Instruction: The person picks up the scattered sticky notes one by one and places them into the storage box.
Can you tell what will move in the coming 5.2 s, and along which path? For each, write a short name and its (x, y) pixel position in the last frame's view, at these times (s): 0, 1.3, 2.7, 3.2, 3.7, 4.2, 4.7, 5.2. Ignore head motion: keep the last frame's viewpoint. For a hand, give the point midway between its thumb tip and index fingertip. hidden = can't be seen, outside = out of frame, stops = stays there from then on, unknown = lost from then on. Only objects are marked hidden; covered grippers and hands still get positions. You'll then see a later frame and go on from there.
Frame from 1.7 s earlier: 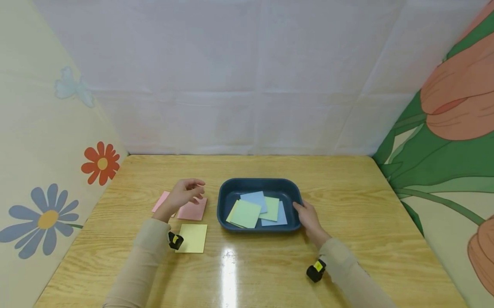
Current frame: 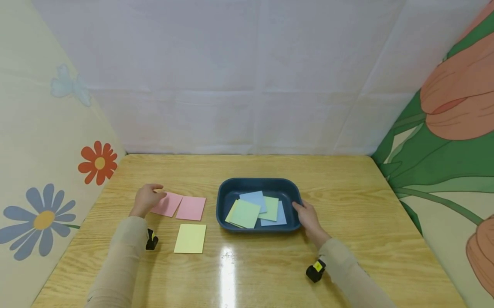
pink sticky note pad: (168, 204) (167, 203) (167, 199) (172, 194) (180, 190) (190, 188) (204, 188) (224, 189)
left hand: (163, 192) (162, 203) (161, 193) (165, 187) (173, 184) (182, 182) (197, 180) (219, 181)

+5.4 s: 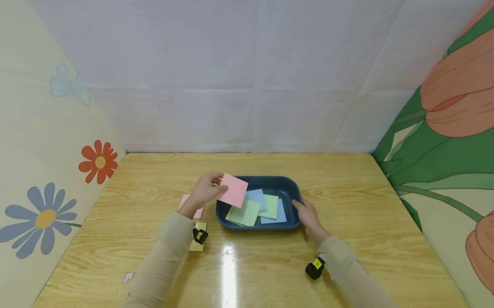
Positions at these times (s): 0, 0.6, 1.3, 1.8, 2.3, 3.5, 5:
pink sticky note pad: (232, 190) (247, 196) (261, 207) stops
left hand: (228, 182) (244, 188) (257, 198) (262, 203) (252, 195) (219, 190) (181, 197)

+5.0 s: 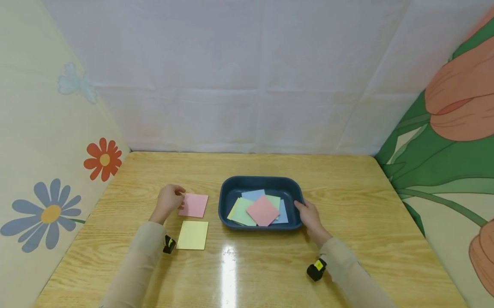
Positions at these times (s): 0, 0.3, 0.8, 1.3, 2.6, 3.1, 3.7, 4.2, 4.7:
pink sticky note pad: (194, 205) (194, 205) (194, 205) (194, 204) (194, 202) (193, 201) (193, 197) (195, 194) (203, 191)
left hand: (184, 196) (187, 197) (191, 202) (190, 202) (190, 197) (188, 193) (186, 190) (188, 188) (198, 185)

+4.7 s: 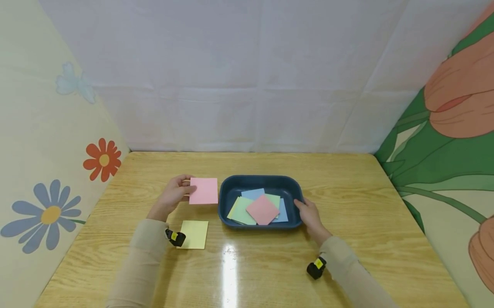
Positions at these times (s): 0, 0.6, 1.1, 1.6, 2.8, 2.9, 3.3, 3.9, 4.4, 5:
pink sticky note pad: (203, 191) (222, 189) (237, 187) (256, 188) (276, 198) stops
left hand: (197, 185) (216, 181) (231, 179) (251, 180) (270, 185) (269, 184) (270, 187) (267, 189) (258, 188) (244, 186)

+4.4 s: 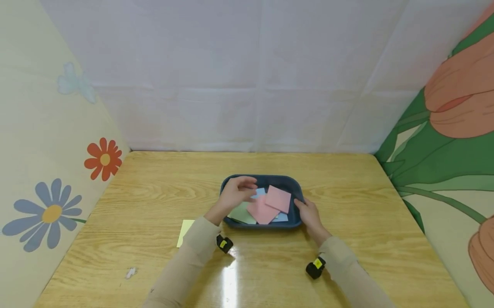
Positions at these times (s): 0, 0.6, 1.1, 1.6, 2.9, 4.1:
left hand: (258, 188) (244, 186) (230, 188) (218, 193) (198, 206) (189, 219)

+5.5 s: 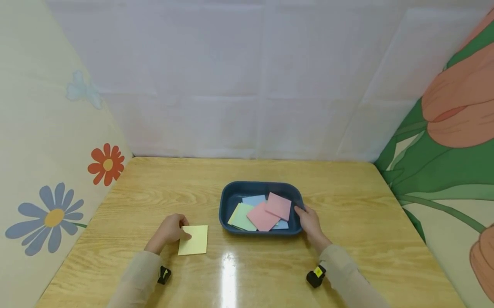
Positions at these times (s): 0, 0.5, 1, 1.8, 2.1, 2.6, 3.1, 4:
yellow sticky note pad: (193, 240) (193, 240) (195, 239) (194, 229) (192, 226) (194, 219) (199, 213) hidden
left hand: (188, 236) (187, 234) (190, 229) (188, 221) (185, 217) (184, 212) (189, 206) unknown

